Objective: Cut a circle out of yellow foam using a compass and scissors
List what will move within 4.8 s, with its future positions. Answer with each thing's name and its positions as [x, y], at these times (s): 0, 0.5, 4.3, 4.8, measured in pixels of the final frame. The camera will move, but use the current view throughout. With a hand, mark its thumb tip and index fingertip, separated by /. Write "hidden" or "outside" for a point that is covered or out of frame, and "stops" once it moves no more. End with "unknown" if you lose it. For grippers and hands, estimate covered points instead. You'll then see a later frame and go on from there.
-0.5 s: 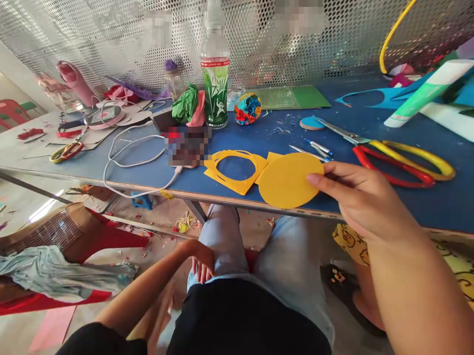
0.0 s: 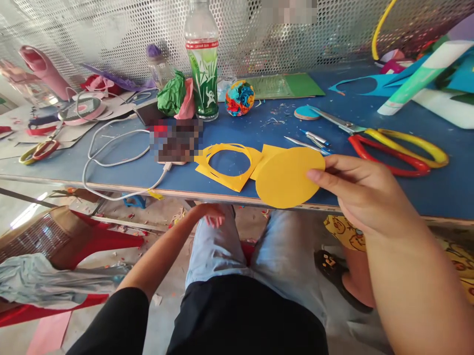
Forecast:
stack of yellow foam circles: [290, 177] [293, 178] [306, 174] [306, 174]
right hand: [305, 174]/[304, 169] [309, 173]/[308, 168] [329, 173]/[324, 175] [325, 173]/[324, 171]

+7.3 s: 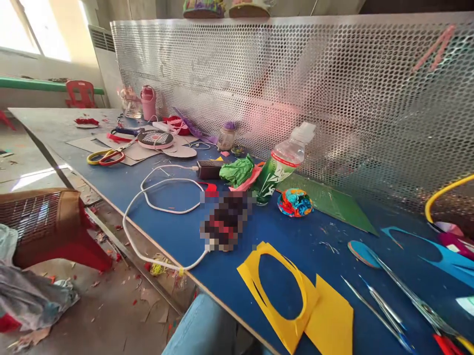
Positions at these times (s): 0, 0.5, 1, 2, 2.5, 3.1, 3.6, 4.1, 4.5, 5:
stack of yellow foam circles: hidden hidden outside [366, 259] [379, 259] [379, 252] [375, 250] [356, 249] [360, 253] [381, 243]

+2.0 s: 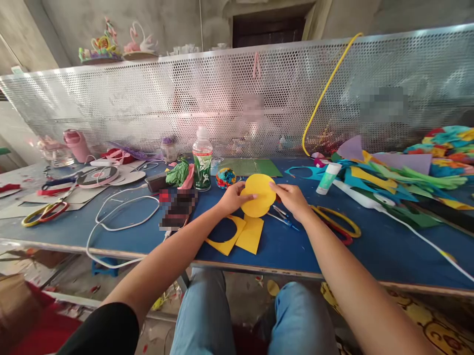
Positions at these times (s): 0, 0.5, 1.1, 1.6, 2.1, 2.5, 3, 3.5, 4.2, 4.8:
stack of yellow foam circles: [258, 195] [262, 192] [261, 188] [259, 188] [255, 193] [256, 194] [262, 183] [261, 179] [259, 182] [260, 184]
left hand: [259, 195]/[254, 192] [260, 196]/[255, 186] [256, 191]/[250, 184] [252, 184]/[249, 184] [257, 197]/[253, 189] [260, 202]/[258, 191] [258, 192]/[253, 189] [253, 187]/[246, 186] stops
right hand: [269, 184]/[271, 195] [267, 186]/[266, 187] [267, 187]/[267, 186] [267, 188]/[268, 182] [263, 197]/[262, 189] [259, 202]/[256, 194] [268, 186]/[268, 188] [273, 180]/[272, 185] [270, 185]/[269, 181] [272, 185]/[272, 182]

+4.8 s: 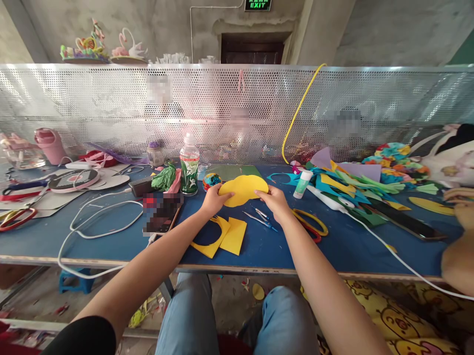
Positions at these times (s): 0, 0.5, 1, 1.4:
stack of yellow foam circles: [244, 189] [244, 188] [244, 189] [237, 199]
left hand: [236, 194]/[229, 192] [238, 193]/[232, 190] [237, 192]/[232, 189] [228, 203]/[220, 194]
right hand: [255, 191]/[255, 188] [255, 189]/[256, 185] [256, 190]/[256, 186] [249, 198]/[249, 192]

